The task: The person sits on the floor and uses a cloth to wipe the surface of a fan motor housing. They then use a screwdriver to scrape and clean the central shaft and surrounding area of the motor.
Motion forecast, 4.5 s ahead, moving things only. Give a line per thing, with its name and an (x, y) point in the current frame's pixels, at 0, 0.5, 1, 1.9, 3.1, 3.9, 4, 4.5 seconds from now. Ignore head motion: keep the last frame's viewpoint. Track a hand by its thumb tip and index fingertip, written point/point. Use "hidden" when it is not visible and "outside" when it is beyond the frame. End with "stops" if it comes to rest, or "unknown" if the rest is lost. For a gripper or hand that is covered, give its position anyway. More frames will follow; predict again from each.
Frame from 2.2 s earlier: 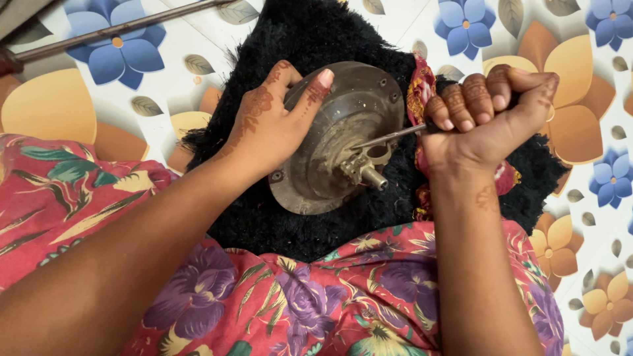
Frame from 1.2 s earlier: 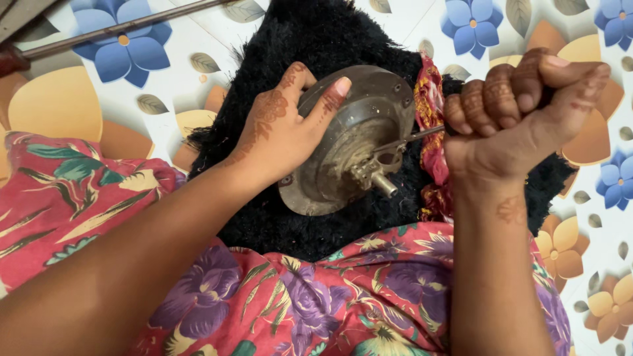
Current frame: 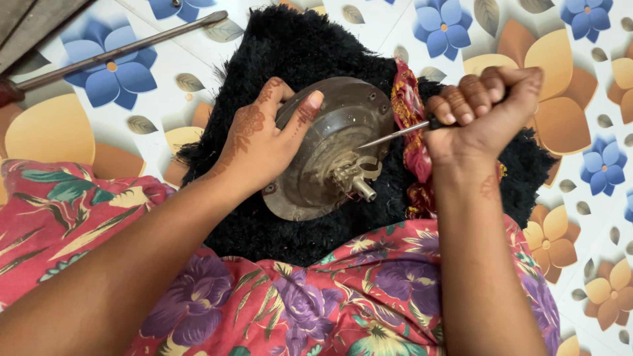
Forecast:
black-handled screwdriver: (437, 122) (421, 125) (429, 126) (416, 127) (403, 140) (425, 127) (421, 127) (403, 144)
right hand: (546, 64)/(495, 99) (544, 63)/(471, 105) (566, 61)/(482, 110) (559, 65)/(480, 113) (457, 91)/(451, 117) (534, 65)/(482, 103) (534, 69)/(480, 109) (435, 118)/(428, 155)

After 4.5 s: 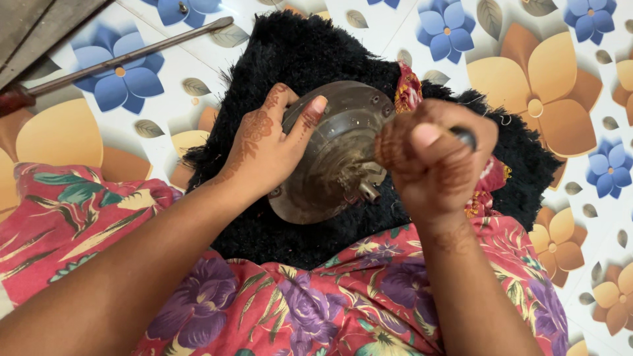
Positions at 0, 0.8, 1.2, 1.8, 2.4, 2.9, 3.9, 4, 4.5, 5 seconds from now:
black-handled screwdriver: (405, 150) (416, 143) (430, 138) (422, 123) (416, 121) (406, 134) (402, 140) (411, 129) (401, 135) (421, 125)
left hand: (322, 105)/(298, 106) (321, 106)/(297, 105) (310, 101)/(288, 104) (306, 98)/(287, 107) (314, 102)/(291, 105) (315, 102)/(293, 104) (316, 105)/(293, 101) (315, 108)/(291, 103) (317, 107)/(295, 105) (321, 107)/(296, 102)
right hand: (437, 125)/(432, 161) (503, 106)/(463, 140) (531, 96)/(485, 123) (504, 78)/(456, 94) (498, 55)/(448, 89) (467, 81)/(434, 111) (470, 93)/(440, 120) (510, 80)/(450, 111) (494, 62)/(446, 98) (512, 60)/(461, 97)

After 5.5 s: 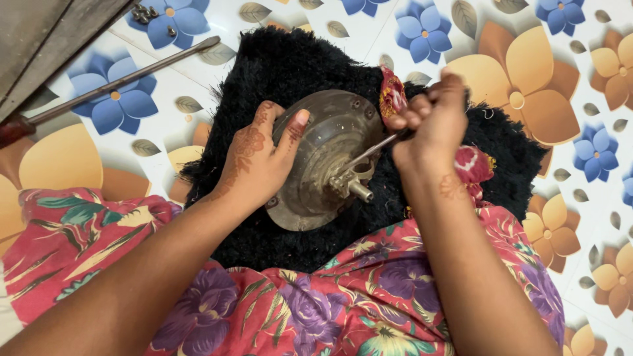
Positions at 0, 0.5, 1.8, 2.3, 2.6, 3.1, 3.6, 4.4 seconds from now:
round metal fan motor housing: (325, 160) (325, 158) (323, 158) (323, 158) (325, 160) (327, 159) (322, 159) (304, 155)
black-handled screwdriver: (403, 133) (399, 130) (407, 121) (411, 122) (392, 130) (413, 121) (398, 125) (378, 117)
left hand: (303, 119)/(283, 116) (304, 117)/(282, 113) (299, 120)/(277, 118) (302, 118)/(278, 113) (310, 121)/(286, 115) (306, 124)/(282, 116) (299, 119)/(275, 118) (245, 94)/(260, 113)
right hand: (449, 72)/(434, 97) (455, 61)/(435, 93) (474, 64)/(451, 86) (472, 69)/(451, 85) (435, 78)/(429, 99) (468, 66)/(450, 89) (468, 64)/(440, 89) (452, 64)/(421, 88)

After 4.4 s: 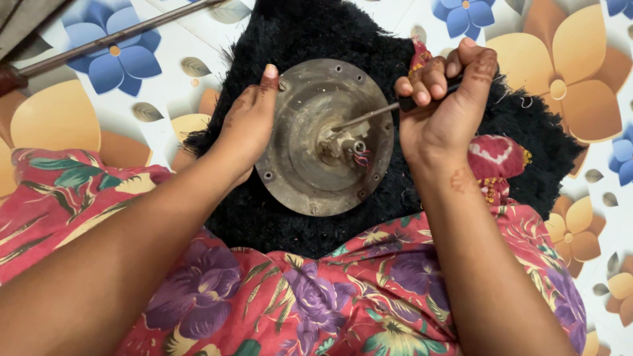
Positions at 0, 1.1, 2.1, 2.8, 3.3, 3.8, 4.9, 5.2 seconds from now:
round metal fan motor housing: (324, 137) (330, 142) (326, 153) (328, 154) (332, 153) (332, 155) (334, 152) (336, 151)
black-handled screwdriver: (407, 103) (419, 109) (381, 142) (387, 133) (393, 131) (393, 132) (378, 134) (387, 132)
left hand: (270, 68)/(281, 90) (283, 76)/(282, 107) (282, 83)/(280, 113) (281, 85)/(280, 113) (285, 85)/(282, 115) (284, 85)/(283, 113) (283, 83)/(282, 114) (283, 80)/(282, 112)
right hand: (494, 50)/(456, 75) (521, 63)/(473, 91) (353, 140)/(362, 135) (354, 137)/(361, 132) (364, 136)/(374, 131) (357, 135)/(365, 131) (350, 134)/(361, 132) (358, 136)/(369, 129)

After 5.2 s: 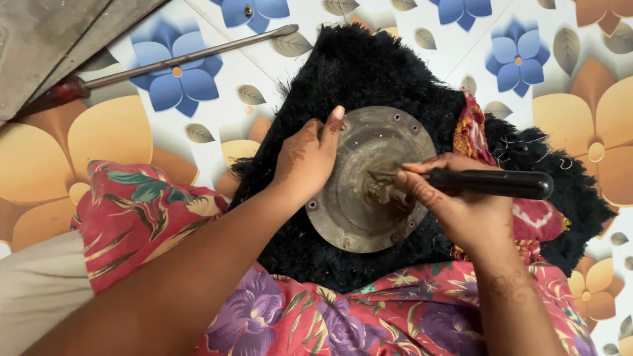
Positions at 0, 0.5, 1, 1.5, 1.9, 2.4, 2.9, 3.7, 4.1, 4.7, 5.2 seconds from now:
round metal fan motor housing: (370, 179) (374, 177) (369, 173) (364, 167) (366, 164) (366, 170) (369, 176) (393, 191) (393, 191) (393, 191) (386, 178)
black-handled screwdriver: (438, 178) (455, 173) (450, 169) (431, 184) (452, 170) (468, 148) (478, 157) (526, 217) (562, 223) (491, 208) (444, 239)
left hand: (341, 112)/(328, 137) (339, 114)/(322, 134) (336, 113)/(322, 139) (337, 112)/(323, 138) (335, 112)/(322, 135) (380, 145)/(332, 111) (387, 163)/(367, 108) outside/(414, 339) outside/(502, 349) (455, 243)/(433, 156) (399, 182)/(393, 143)
right hand: (410, 178)/(419, 171) (421, 175)/(428, 170) (412, 171)/(420, 162) (406, 180)/(413, 176) (419, 173)/(427, 167) (439, 153)/(436, 148) (449, 160)/(453, 151) (486, 215)/(485, 198) (526, 229)/(525, 186) (462, 207)/(464, 181) (404, 234)/(410, 222)

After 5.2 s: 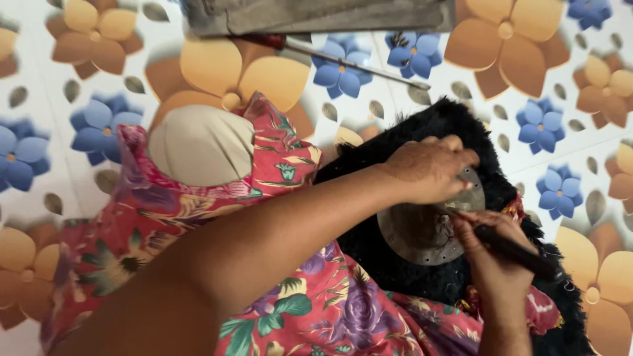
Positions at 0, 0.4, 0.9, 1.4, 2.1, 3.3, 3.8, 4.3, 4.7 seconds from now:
round metal fan motor housing: (431, 210) (426, 199) (425, 197) (430, 193) stops
black-handled screwdriver: (487, 234) (489, 246) (472, 234) (485, 239) (489, 241) (482, 235) (477, 234) (481, 233) (482, 235)
left hand: (465, 189)/(471, 164) (441, 198)/(470, 185) (422, 205)/(453, 185) (413, 199)/(454, 187) (411, 199)/(453, 182) stops
right hand: (457, 220)/(466, 214) (465, 227)/(479, 232) (452, 217)/(469, 225) (464, 224)/(481, 232) (468, 224)/(486, 234) (461, 221)/(483, 228) (454, 219)/(469, 225) (462, 222)/(479, 230) (462, 222)/(478, 230)

